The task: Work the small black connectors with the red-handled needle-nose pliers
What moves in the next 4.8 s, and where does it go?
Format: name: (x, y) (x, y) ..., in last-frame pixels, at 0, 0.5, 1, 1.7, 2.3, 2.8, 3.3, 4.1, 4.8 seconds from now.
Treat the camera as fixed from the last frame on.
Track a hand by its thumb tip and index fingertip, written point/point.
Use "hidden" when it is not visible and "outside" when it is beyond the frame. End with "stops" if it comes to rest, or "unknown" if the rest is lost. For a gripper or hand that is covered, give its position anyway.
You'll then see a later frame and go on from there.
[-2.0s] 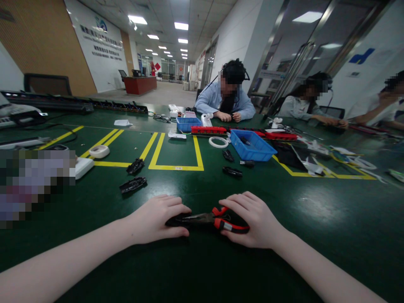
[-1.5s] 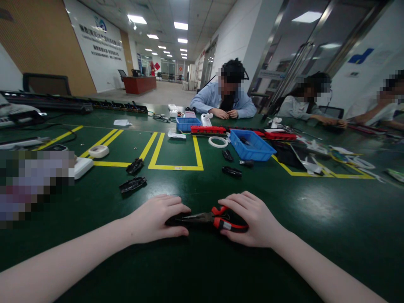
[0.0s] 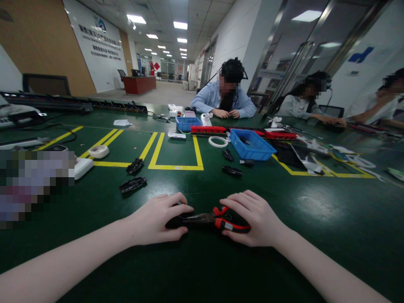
small black connector: (177, 221) (177, 222) (177, 221) (177, 220) (178, 221) (184, 215) (189, 214) (185, 214) (184, 211)
left hand: (185, 228)/(195, 211) (185, 227)/(194, 212) (185, 228)/(194, 212) (185, 227)/(195, 211) (184, 229)/(195, 212) (178, 219)/(196, 205) (180, 219)/(194, 214) (183, 229)/(188, 221) (183, 221)/(187, 215)
right hand: (224, 230)/(220, 203) (224, 230)/(220, 203) (224, 230)/(219, 203) (224, 228)/(220, 202) (224, 230)/(220, 203) (225, 227)/(221, 202) (224, 226)/(219, 201) (223, 226)/(217, 204) (222, 222)/(218, 202)

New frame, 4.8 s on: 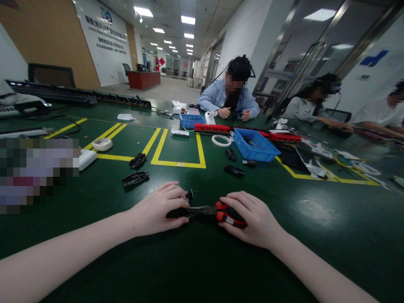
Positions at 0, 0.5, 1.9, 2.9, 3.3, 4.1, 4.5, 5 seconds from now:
red-handled needle-nose pliers: (217, 212) (216, 214) (226, 207) (219, 221) (202, 199) (207, 202) (205, 204) (213, 202)
small black connector: (186, 207) (184, 208) (187, 203) (181, 207) (177, 214) (177, 214) (177, 214) (184, 210)
left hand: (184, 217)/(189, 212) (185, 215)/(187, 212) (183, 209)/(190, 211) (183, 221)/(186, 212) (185, 229)/(187, 217) (182, 225)/(187, 211) (182, 223)/(190, 210) (187, 216)/(191, 211)
right hand: (223, 220)/(219, 200) (221, 223)/(218, 201) (237, 213)/(228, 194) (227, 211)/(212, 205) (204, 200)/(203, 197) (203, 205)/(209, 203) (197, 208)/(205, 203) (204, 212)/(209, 200)

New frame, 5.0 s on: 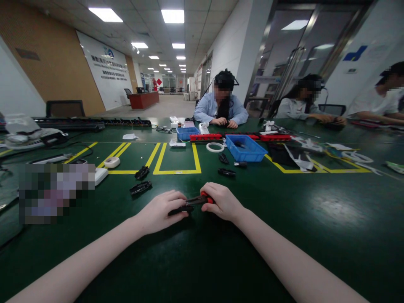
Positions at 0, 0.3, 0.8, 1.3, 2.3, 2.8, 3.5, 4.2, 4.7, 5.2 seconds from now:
red-handled needle-nose pliers: (204, 199) (208, 194) (210, 194) (219, 196) (215, 201) (215, 201) (217, 203) (217, 202) (217, 205) (217, 201)
small black connector: (182, 209) (194, 212) (195, 208) (199, 211) (198, 211) (197, 211) (194, 212) (195, 213) (192, 211) (190, 206)
left hand: (184, 214)/(188, 210) (196, 218)/(198, 212) (197, 209)/(199, 205) (199, 212)/(203, 209) (197, 212)/(199, 211) (197, 210)/(201, 208) (199, 215)/(196, 212) (197, 216)/(201, 208) (196, 216)/(199, 204) (197, 211)/(196, 201)
right hand: (196, 207)/(202, 199) (204, 198)/(209, 193) (208, 199)/(210, 193) (218, 199)/(220, 196) (213, 198)/(218, 201) (213, 198)/(218, 201) (213, 207)/(217, 202) (216, 206)/(217, 200) (215, 210)/(217, 204) (217, 204)/(219, 200)

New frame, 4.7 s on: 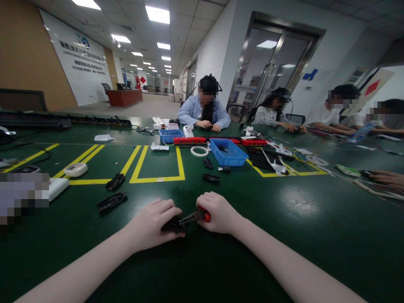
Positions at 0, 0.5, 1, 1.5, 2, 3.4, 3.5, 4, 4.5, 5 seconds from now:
right hand: (199, 220)/(201, 214) (200, 213)/(203, 209) (200, 214)/(202, 210) (199, 216)/(202, 212) (199, 216)/(201, 211) (199, 217)/(201, 212) (199, 217)/(201, 212) (197, 216)/(200, 212) (198, 213)/(197, 205) (198, 210)/(201, 206)

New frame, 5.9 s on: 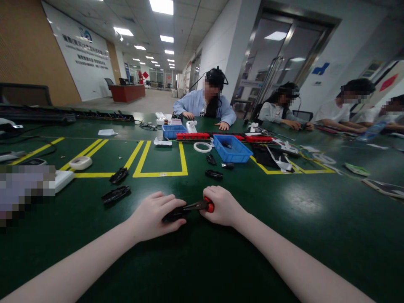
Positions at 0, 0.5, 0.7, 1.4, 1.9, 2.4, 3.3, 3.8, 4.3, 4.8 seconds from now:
right hand: (201, 208)/(207, 205) (202, 208)/(205, 204) (205, 200)/(207, 196) (204, 203)/(207, 200) (204, 202)/(207, 198) (203, 206)/(207, 204) stops

